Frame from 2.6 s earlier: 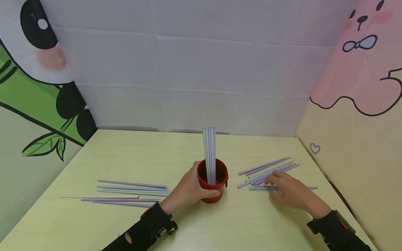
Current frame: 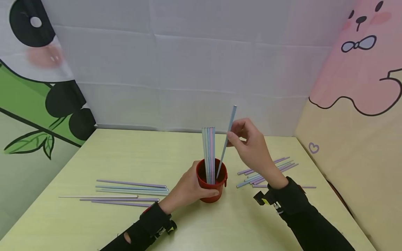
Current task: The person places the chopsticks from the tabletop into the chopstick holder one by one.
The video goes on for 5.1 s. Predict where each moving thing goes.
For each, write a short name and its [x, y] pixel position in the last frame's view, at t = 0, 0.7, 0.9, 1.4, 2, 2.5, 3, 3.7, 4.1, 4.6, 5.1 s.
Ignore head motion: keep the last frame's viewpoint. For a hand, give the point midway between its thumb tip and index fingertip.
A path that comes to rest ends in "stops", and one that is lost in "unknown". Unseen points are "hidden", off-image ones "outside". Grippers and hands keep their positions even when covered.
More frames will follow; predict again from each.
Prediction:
blue chopstick: [226, 143] [220, 154] [216, 156] stops
purple chopstick: [284, 187] [284, 187] [284, 187] [284, 187] [284, 187] [284, 187] [285, 188] [266, 168] [249, 147] [237, 129] [227, 145]
right hand: [224, 133] [216, 145] [217, 146] [230, 152] [256, 175] [264, 183] [268, 186] [257, 167] [241, 146] [233, 125] [224, 137]

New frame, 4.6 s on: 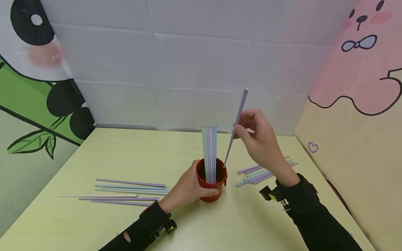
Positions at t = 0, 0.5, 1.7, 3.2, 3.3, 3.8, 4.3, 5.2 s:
purple chopstick: [236, 128] [226, 144] [214, 155] stops
purple chopstick: [276, 174] [276, 174] [276, 174] [276, 174] [274, 175] [275, 181] [272, 176] [240, 131]
right hand: [232, 125] [223, 137] [226, 146] [261, 181] [261, 181] [261, 185] [257, 179] [241, 123]

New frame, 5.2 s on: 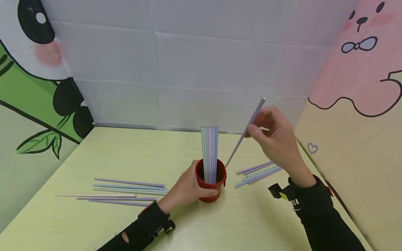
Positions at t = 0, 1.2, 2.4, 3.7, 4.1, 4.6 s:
purple chopstick: [246, 132] [219, 154] stops
right hand: [245, 124] [218, 142] [250, 144] [261, 178] [262, 177] [262, 181]

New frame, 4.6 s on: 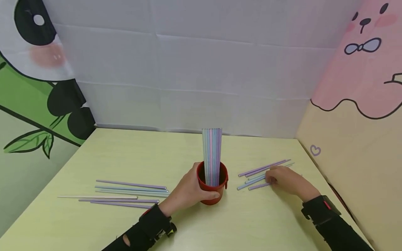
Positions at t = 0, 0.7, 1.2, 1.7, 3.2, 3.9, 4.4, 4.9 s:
purple chopstick: [275, 182] [257, 151] [243, 130] [239, 148] [226, 163] stops
blue chopstick: [262, 178] [262, 178] [262, 178] [262, 178] [262, 178] [262, 178] [262, 178] [267, 185]
left hand: [208, 178] [208, 177] [208, 177] [214, 183] stops
right hand: [264, 183] [252, 151] [238, 129] [232, 143] [247, 161] [257, 182] [258, 188] [259, 190]

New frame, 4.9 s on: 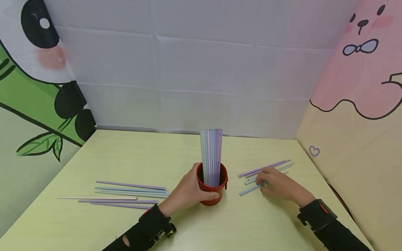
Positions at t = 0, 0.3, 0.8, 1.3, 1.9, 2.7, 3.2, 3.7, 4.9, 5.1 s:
blue chopstick: [264, 184] [266, 187] [263, 171] [246, 134] [223, 141] [216, 158] hidden hidden hidden hidden
right hand: [253, 186] [254, 188] [252, 171] [240, 132] [219, 138] [214, 151] [234, 148] [250, 163] [254, 182] [254, 183]

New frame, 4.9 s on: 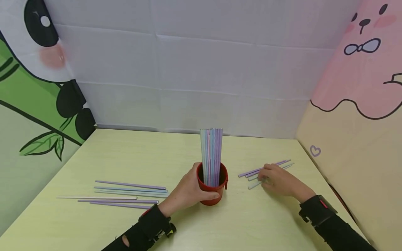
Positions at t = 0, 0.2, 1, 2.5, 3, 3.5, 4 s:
pale green chopstick: [270, 177] [271, 178] [264, 162] [217, 151] [214, 157] hidden hidden
right hand: [255, 182] [254, 183] [250, 160] [212, 141] [210, 149] [233, 141] [248, 152]

